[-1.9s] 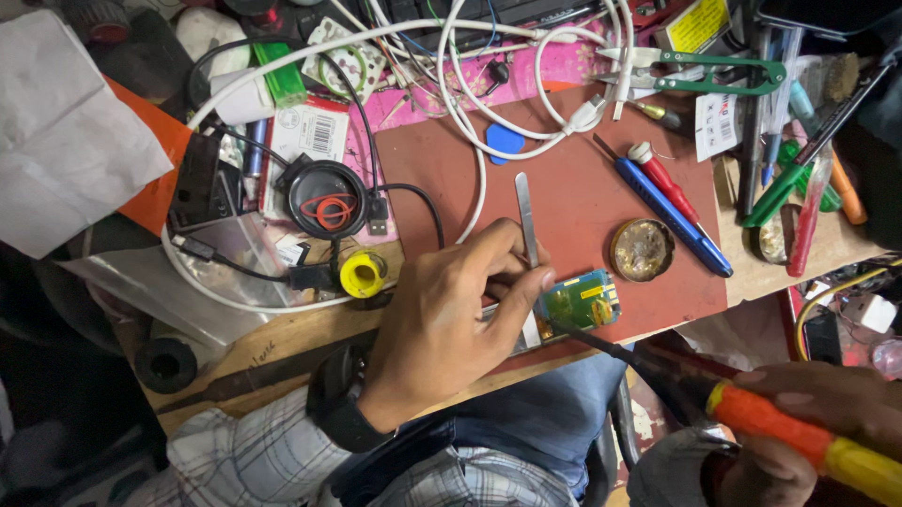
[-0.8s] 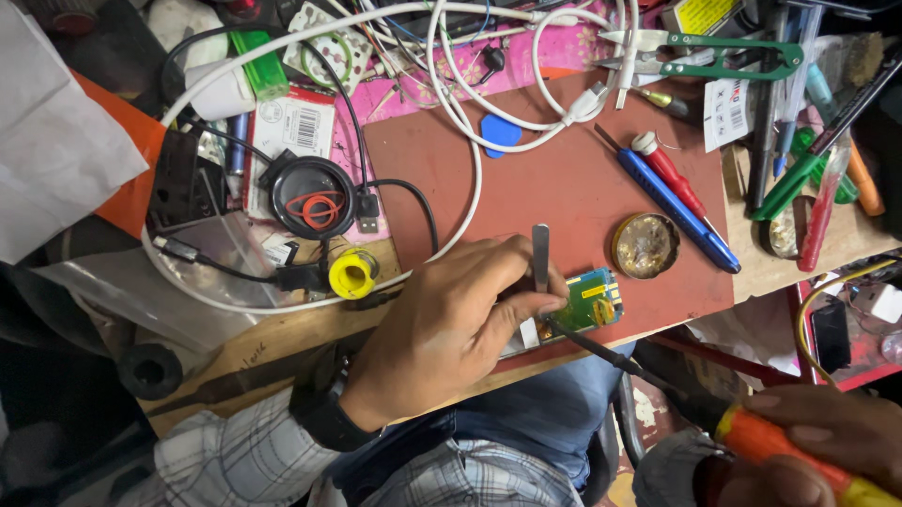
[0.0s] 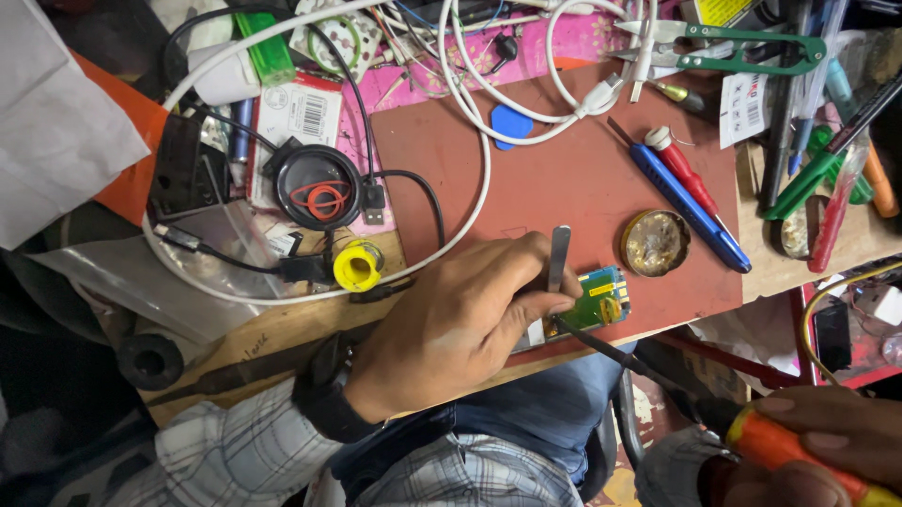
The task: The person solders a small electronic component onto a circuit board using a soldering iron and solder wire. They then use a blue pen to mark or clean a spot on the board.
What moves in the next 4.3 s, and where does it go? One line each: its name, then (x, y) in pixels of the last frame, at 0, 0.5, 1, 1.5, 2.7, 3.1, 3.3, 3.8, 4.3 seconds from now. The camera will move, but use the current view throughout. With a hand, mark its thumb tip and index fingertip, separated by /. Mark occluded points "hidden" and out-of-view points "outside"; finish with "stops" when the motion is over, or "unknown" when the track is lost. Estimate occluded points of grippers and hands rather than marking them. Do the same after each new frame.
orange and yellow soldering iron: (740, 427) (743, 430) (745, 423) (740, 425) (738, 444) (739, 444) (739, 441) (740, 434) (804, 455)
left hand: (564, 304)/(556, 282) (563, 297)/(553, 278) (560, 294)/(552, 276) (563, 296)/(555, 275) (564, 296)/(556, 276) (569, 313)/(567, 266) (569, 310)/(566, 274) (564, 304)/(554, 283) (562, 299)/(557, 273)
right hand: (806, 442)/(774, 415) (807, 448)/(789, 422) (808, 449)/(789, 424) (810, 450)/(789, 426) (808, 459)/(792, 429) (803, 459)/(788, 422) (807, 462)/(792, 426) (800, 453)/(768, 431) (829, 451)/(826, 424)

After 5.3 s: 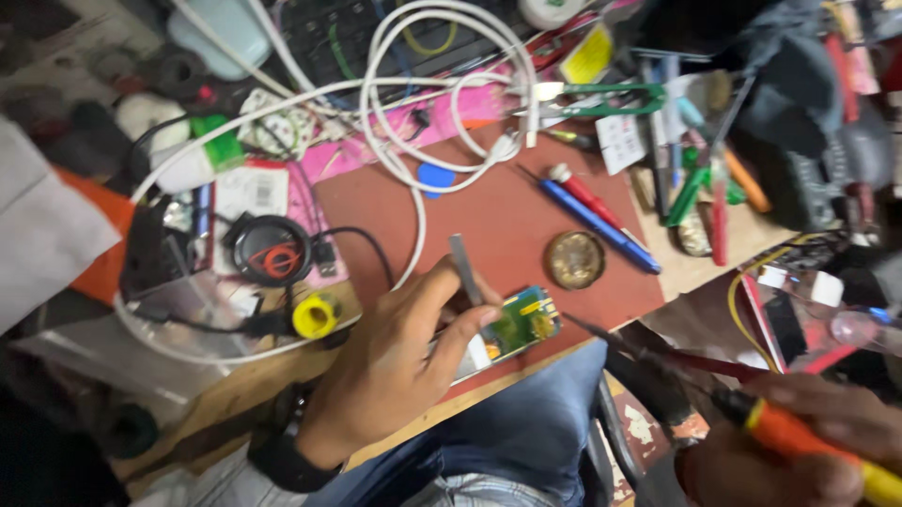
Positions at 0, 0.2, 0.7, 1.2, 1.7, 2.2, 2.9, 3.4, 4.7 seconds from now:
orange and yellow soldering iron: (751, 415) (709, 434) (669, 421) (692, 425) (681, 426) (681, 424) (689, 429) (686, 424) (678, 429)
right hand: (828, 438)/(796, 409) (753, 430)/(744, 401) (730, 419)/(734, 410) (753, 431)/(753, 420) (769, 462)/(748, 432) (757, 452)/(749, 427) (763, 455)/(766, 434) (749, 459)/(750, 420) (722, 448)/(749, 416)

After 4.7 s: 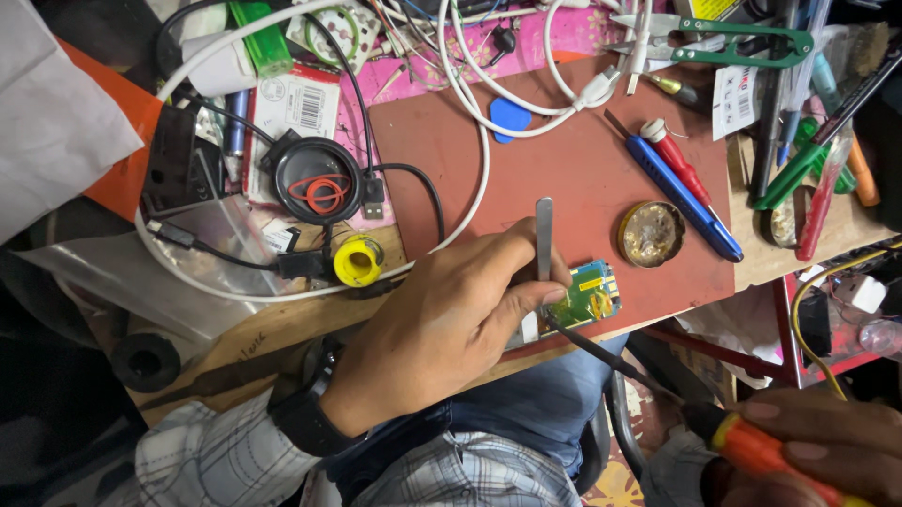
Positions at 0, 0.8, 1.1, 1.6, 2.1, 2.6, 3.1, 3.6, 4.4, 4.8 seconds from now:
orange and yellow soldering iron: (724, 430) (726, 432) (728, 435) (728, 435) (728, 436) (730, 428) (732, 430) (752, 445) (734, 424) (781, 448)
small phone display with orange ribbon: (526, 328) (526, 328) (526, 328) (526, 328) (526, 328) (526, 328) (526, 328) (526, 328) (526, 328) (510, 361)
right hand: (772, 456)/(814, 430) (781, 472)/(802, 437) (778, 476)/(811, 449) (790, 483)/(803, 444) (793, 472)/(801, 438) (809, 447)/(821, 439) (812, 466)/(808, 457) (848, 493)/(826, 449) (806, 441)/(812, 411) (862, 484)/(823, 445)

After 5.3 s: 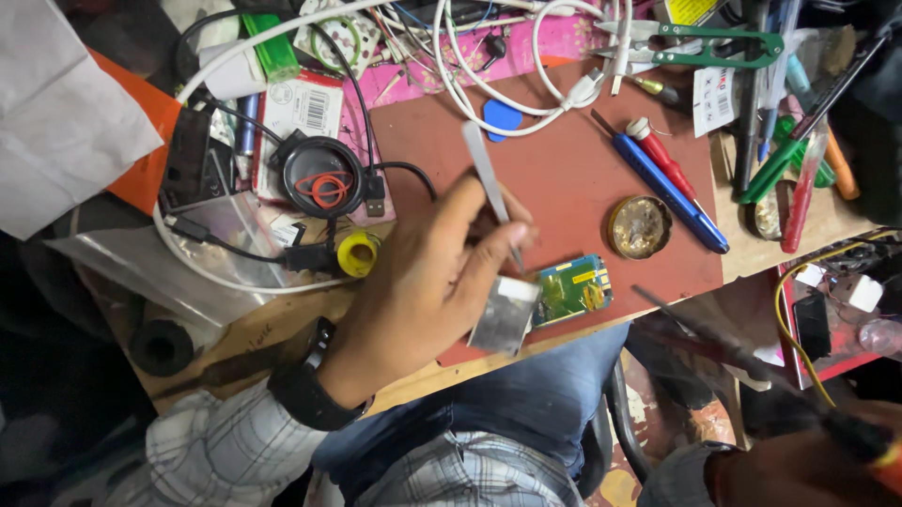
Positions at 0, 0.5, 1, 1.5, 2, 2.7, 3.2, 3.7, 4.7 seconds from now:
orange and yellow soldering iron: (839, 427) (865, 376) outside outside (721, 500) outside (706, 387) (664, 308) (664, 345)
metal tweezers: (492, 190) (486, 186) (420, 188) stops
small phone display with orange ribbon: (505, 315) (505, 315) (505, 315) (515, 305) (558, 471) (567, 503) (427, 374) (443, 342) (448, 335)
green phone circuit board with white keypad: (551, 294) (551, 294) (551, 294) (551, 294) (551, 294) (551, 294) (551, 294) (528, 286) (535, 284)
left hand: (516, 231)/(511, 220) (479, 248)/(485, 220) (550, 347)/(524, 305) (512, 397)/(523, 357) outside/(560, 503) outside (443, 419)/(438, 390) (450, 360)/(450, 344) (478, 325)/(472, 312)
right hand: (867, 471)/(819, 421) (872, 474)/(845, 433) (880, 487)/(875, 456) (858, 501)/(876, 486) outside outside (584, 380)/(681, 428) (547, 325)/(630, 347) (690, 403)/(668, 344)

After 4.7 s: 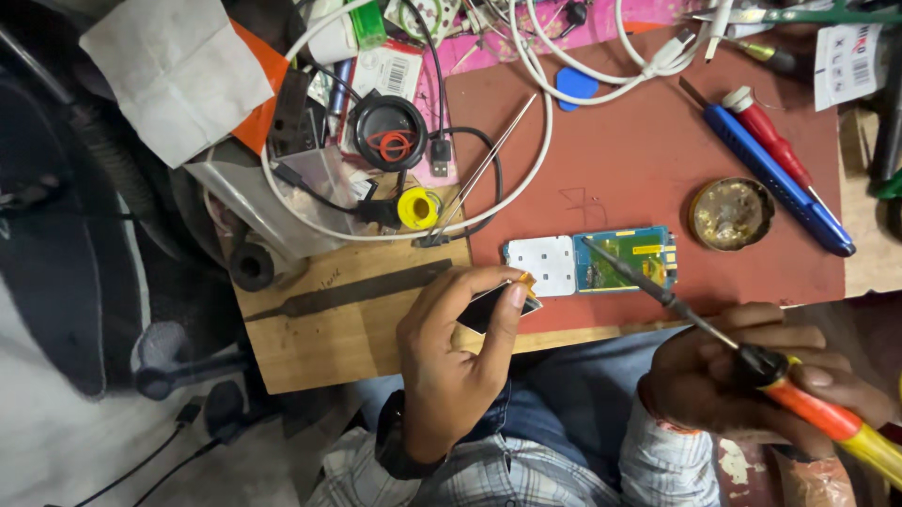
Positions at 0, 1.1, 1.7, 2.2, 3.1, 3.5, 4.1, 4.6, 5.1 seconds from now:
orange and yellow soldering iron: (758, 366) (718, 373) (719, 375) (717, 376) (722, 370) (717, 382) (720, 379) (771, 382) (760, 341)
small phone display with orange ribbon: (495, 307) (497, 303) (498, 304) (500, 304) (502, 304) (502, 304) (502, 303) (501, 311) (484, 324)
left hand: (517, 289)/(513, 276) (519, 285)/(516, 275) (519, 287)/(517, 275) (521, 287)/(517, 275) (524, 287)/(519, 275) (523, 287)/(518, 272) (526, 284)/(518, 269) (518, 299)/(514, 283) (517, 368)/(529, 352)
right hand: (786, 440)/(765, 366) (778, 448)/(763, 376) (792, 451)/(770, 379) (759, 426)/(769, 379) (741, 404)/(776, 356) (742, 421)/(768, 385) (759, 436)/(759, 381) (787, 424)/(847, 397) (689, 358)/(708, 343)

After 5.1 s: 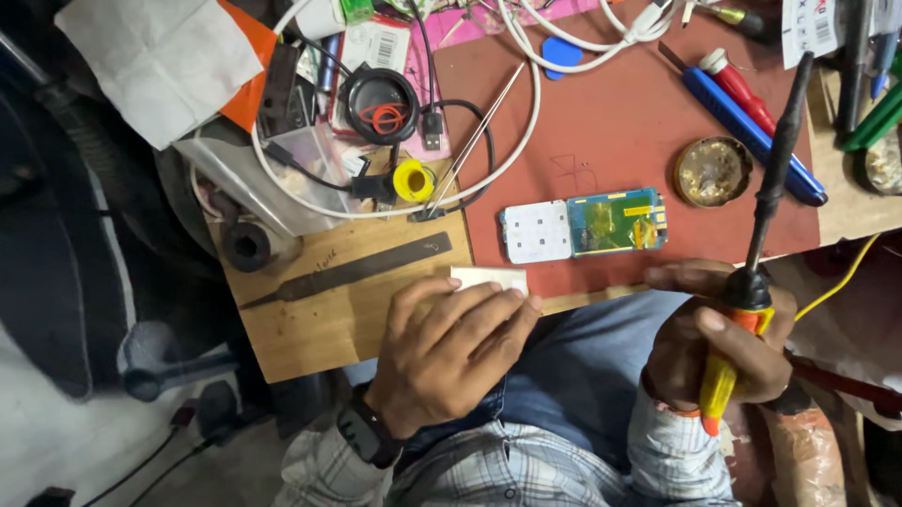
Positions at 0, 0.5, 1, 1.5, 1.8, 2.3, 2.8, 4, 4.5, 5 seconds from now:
orange and yellow soldering iron: (751, 275) (704, 224) (727, 227) (858, 325) (844, 356) (811, 353) (725, 420) (680, 390) (681, 393) (681, 403)
small phone display with orange ribbon: (488, 283) (485, 289) (491, 294) (498, 272) (497, 267) (498, 266) (500, 264) (500, 270) (512, 277) (505, 278)
green phone circuit board with white keypad: (582, 227) (581, 213) (579, 189) stops
left hand: (523, 324)/(534, 304) (510, 326)/(522, 310) (504, 312)/(527, 282) (537, 287)/(543, 250) (533, 290)/(544, 250) (529, 293)/(552, 251) (530, 286)/(543, 238) (528, 286)/(546, 240) (534, 288)/(543, 248) (540, 261)/(523, 241)
right hand: (686, 300)/(703, 282) (580, 258)/(648, 245) (612, 251)/(681, 245) (810, 369)/(866, 347) (865, 427)/(875, 382) (832, 409)/(845, 378) (770, 417)/(731, 380) (708, 444)/(729, 403) (704, 443)/(720, 396) (703, 442)/(721, 408)

